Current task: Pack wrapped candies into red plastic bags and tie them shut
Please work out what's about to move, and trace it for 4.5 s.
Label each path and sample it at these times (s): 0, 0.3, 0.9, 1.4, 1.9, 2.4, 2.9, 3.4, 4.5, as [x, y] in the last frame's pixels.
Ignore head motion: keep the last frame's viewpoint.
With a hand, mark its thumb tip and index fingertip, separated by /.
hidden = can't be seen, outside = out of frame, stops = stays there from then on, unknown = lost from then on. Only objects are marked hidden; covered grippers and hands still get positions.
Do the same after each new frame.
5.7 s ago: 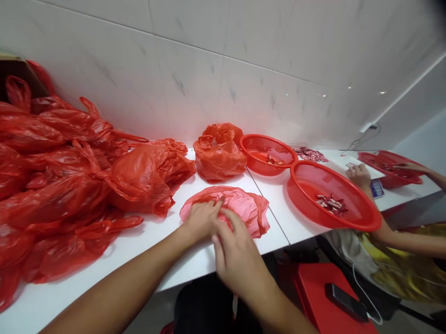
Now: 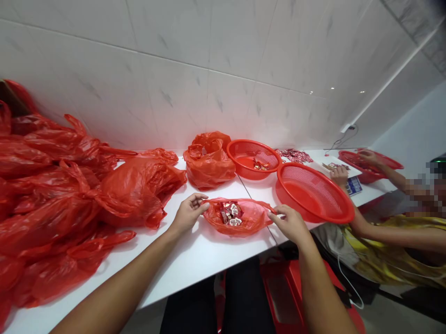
thin red plastic bag: [236, 218] [241, 227] [294, 263] [241, 226] [255, 226] [250, 257] [244, 243] [231, 256] [212, 257]
left hand: [211, 204]/[207, 200] [206, 203]/[202, 198] [221, 193]/[213, 186] [193, 220]/[186, 223] [202, 187]/[191, 197] [251, 207]/[253, 210] [239, 242]/[235, 218] [232, 231]/[237, 219] [188, 246]/[189, 257]
right hand: [269, 212]/[270, 218] [292, 224]/[287, 228] [375, 260]/[356, 222] [286, 223]/[285, 231] [317, 205]/[312, 205] [221, 221]/[218, 226] [249, 193]/[230, 213] [234, 223]/[218, 215] [234, 243]/[231, 273]

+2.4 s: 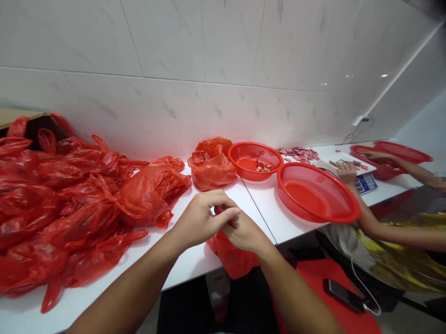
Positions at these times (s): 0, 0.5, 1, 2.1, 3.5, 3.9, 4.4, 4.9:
thin red plastic bag: [235, 252] [233, 241] [222, 252] [207, 253] hidden hidden hidden hidden
left hand: [236, 209]/[238, 212] [228, 240]/[225, 219] [223, 230]/[229, 220] [187, 242]/[188, 252] unknown
right hand: [212, 221]/[212, 226] [238, 196]/[223, 214] [228, 224]/[213, 216] [227, 241]/[225, 267] [236, 237]/[235, 237] stops

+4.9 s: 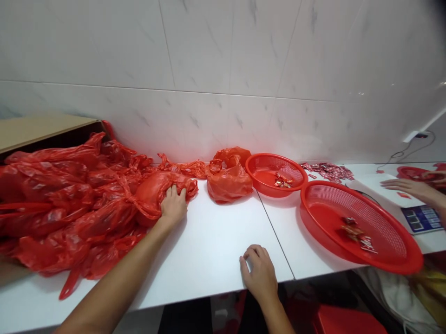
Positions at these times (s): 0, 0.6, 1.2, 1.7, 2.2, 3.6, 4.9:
bulging red plastic bag bundle: [164, 193] [183, 203] [185, 208] [181, 185] [174, 190] stops
thin red plastic bag: hidden hidden hidden [142, 214] [225, 237] [249, 245] [258, 244]
large red plastic colander: [358, 226] [358, 226] [358, 226] [358, 226] [358, 226] [358, 226] [347, 210]
batch of red and gold wrapped candies: [357, 234] [357, 234] [357, 234] [357, 234] [357, 234] [357, 234] [344, 226]
left hand: [187, 203]/[186, 192] [185, 179]/[190, 174] [193, 230]/[201, 224] [109, 223]/[128, 208] [211, 239]/[212, 230] [238, 236]/[240, 235] [249, 223]/[250, 217]
right hand: [245, 258]/[244, 261] [245, 258]/[244, 260] [236, 258]/[250, 226] [190, 202]/[206, 182] [237, 220]/[237, 209] [257, 237]/[259, 230] [355, 254]/[349, 253]

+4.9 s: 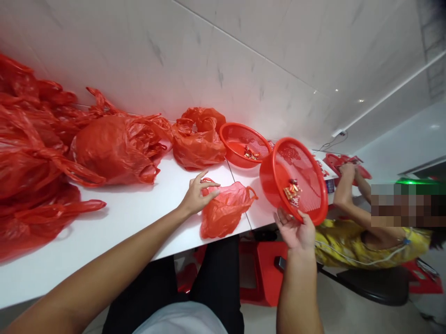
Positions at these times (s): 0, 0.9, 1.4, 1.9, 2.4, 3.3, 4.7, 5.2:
thin red plastic bag: [224, 210] [225, 222] [224, 220] [227, 222] [224, 219] [228, 216] [232, 248] [211, 243]
large red plastic colander: [295, 181] [243, 145] [265, 144] [262, 161] [302, 151] [296, 185] stops
batch of red and gold wrapped candies: [292, 192] [245, 171] [265, 175] [231, 192] [215, 205] [223, 200] hidden hidden
left hand: [218, 192]/[219, 187] [217, 210]/[225, 198] [206, 206]/[210, 195] [211, 203]/[217, 188] [205, 197]/[208, 177] [204, 178]/[201, 176] [228, 229]/[229, 205] [190, 201]/[190, 204]
right hand: [295, 211]/[291, 211] [251, 180]/[244, 179] [262, 194]/[270, 199] [262, 204]/[262, 204] [277, 196]/[272, 193] [260, 215]/[268, 216] [229, 221]/[217, 218] [240, 214]/[234, 216]

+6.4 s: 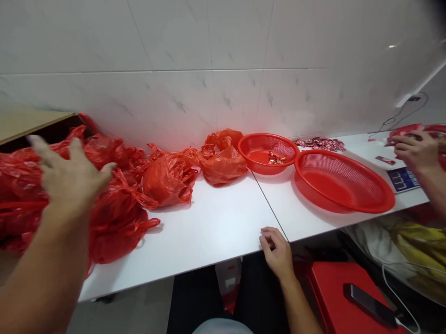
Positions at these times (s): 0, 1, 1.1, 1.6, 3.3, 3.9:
bulging red plastic bag bundle: [169, 179] [166, 181] [166, 177] [187, 164] [177, 174] [167, 170]
left hand: [127, 158]/[88, 138] [181, 193]/[173, 175] [168, 185]/[162, 173] [188, 169]/[165, 151] unknown
right hand: [263, 236]/[261, 240] [259, 230]/[260, 230] [259, 229]/[260, 230] [259, 230]/[260, 230] [255, 226]/[258, 219] [265, 218]/[266, 214]

